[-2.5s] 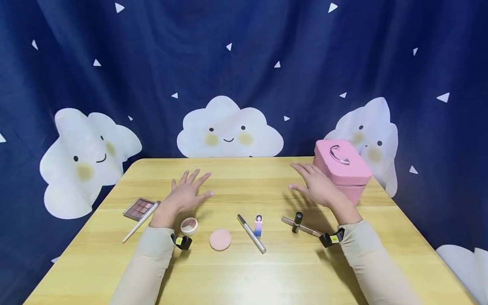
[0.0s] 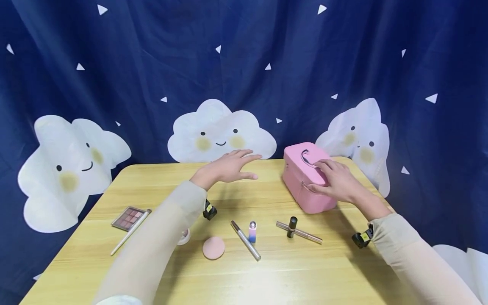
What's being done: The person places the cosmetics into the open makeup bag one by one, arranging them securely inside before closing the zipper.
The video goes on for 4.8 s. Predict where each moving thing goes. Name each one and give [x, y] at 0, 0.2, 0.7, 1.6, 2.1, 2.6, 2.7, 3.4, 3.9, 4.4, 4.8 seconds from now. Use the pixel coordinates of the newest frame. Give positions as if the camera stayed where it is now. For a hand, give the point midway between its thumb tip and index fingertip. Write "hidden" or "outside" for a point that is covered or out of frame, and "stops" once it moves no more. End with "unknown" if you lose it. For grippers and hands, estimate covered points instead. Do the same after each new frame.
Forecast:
pink makeup case: [309, 178] [305, 179] [297, 181] [295, 181] [280, 180] [262, 180] [261, 180] [248, 181] stops
left hand: [259, 166] [265, 166] [278, 166] [281, 170] [281, 175] [274, 181] [272, 182] [257, 182] [253, 183] [264, 187] [263, 183]
right hand: [312, 176] [309, 178] [303, 182] [311, 182] [296, 182] [279, 182] [278, 181] [267, 180] [266, 192] [268, 194] [268, 196]

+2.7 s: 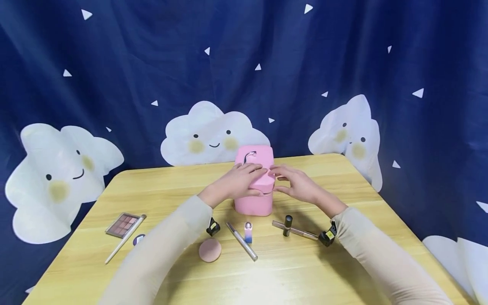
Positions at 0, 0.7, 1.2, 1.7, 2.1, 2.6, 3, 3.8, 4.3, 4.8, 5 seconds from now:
pink makeup case: [254, 181] [241, 182] [238, 183] [239, 184] [238, 182] [238, 181] [238, 181] [233, 182] [228, 181] stops
left hand: [265, 182] [250, 183] [247, 184] [257, 187] [257, 184] [253, 176] [240, 168] [205, 164] [196, 166] [190, 170] [190, 172]
right hand: [271, 181] [260, 180] [260, 192] [262, 195] [261, 197] [260, 197] [259, 198] [257, 198] stops

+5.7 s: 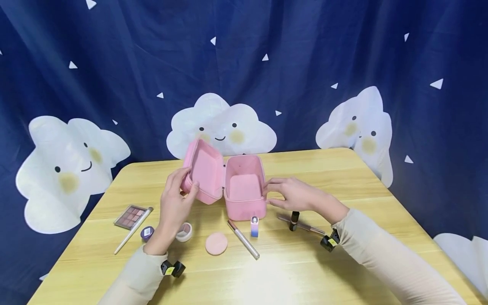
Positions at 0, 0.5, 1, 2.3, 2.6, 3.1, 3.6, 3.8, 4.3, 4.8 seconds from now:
black lipstick: [294, 221] [294, 221] [294, 221] [292, 214] [288, 205] [276, 189] [269, 180] [267, 178] [260, 175] [257, 169]
right hand: [264, 199] [272, 199] [290, 212] [290, 212] [286, 202] [271, 186] [264, 176] [261, 173] [254, 169] [252, 164]

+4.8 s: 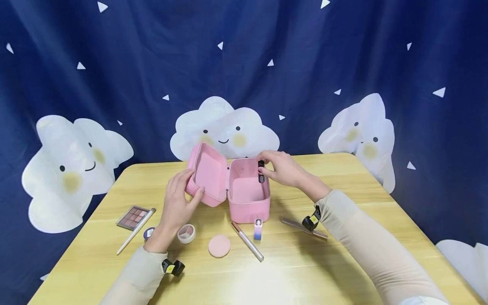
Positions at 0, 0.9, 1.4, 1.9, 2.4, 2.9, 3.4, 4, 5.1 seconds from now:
right hand: [256, 166] [254, 163] [254, 164] [254, 166] [252, 166] [251, 166] [255, 164] [254, 165] [256, 197]

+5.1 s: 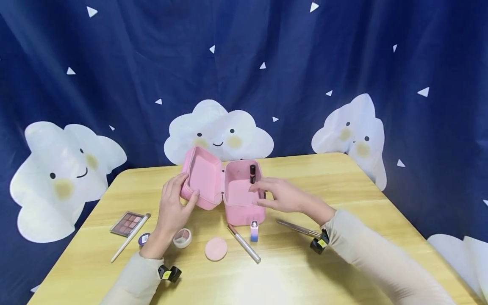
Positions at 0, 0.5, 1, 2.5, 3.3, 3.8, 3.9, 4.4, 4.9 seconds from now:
pink and blue lipstick: [254, 231] [254, 231] [254, 233] [255, 209] [249, 186] [247, 180] [247, 180] [246, 179] [244, 177]
right hand: [251, 198] [249, 222] [252, 229] [251, 206] [246, 183] [243, 178] [243, 178] stops

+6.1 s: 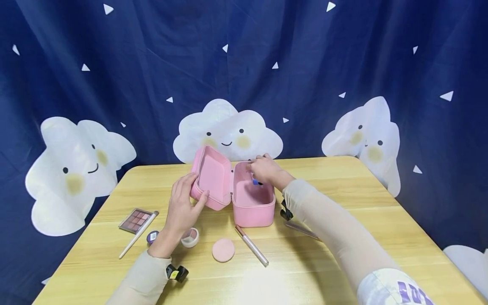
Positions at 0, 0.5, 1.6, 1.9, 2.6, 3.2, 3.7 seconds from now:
right hand: [249, 174] [251, 169] [261, 169] [267, 172] [282, 189] [297, 210] [305, 226]

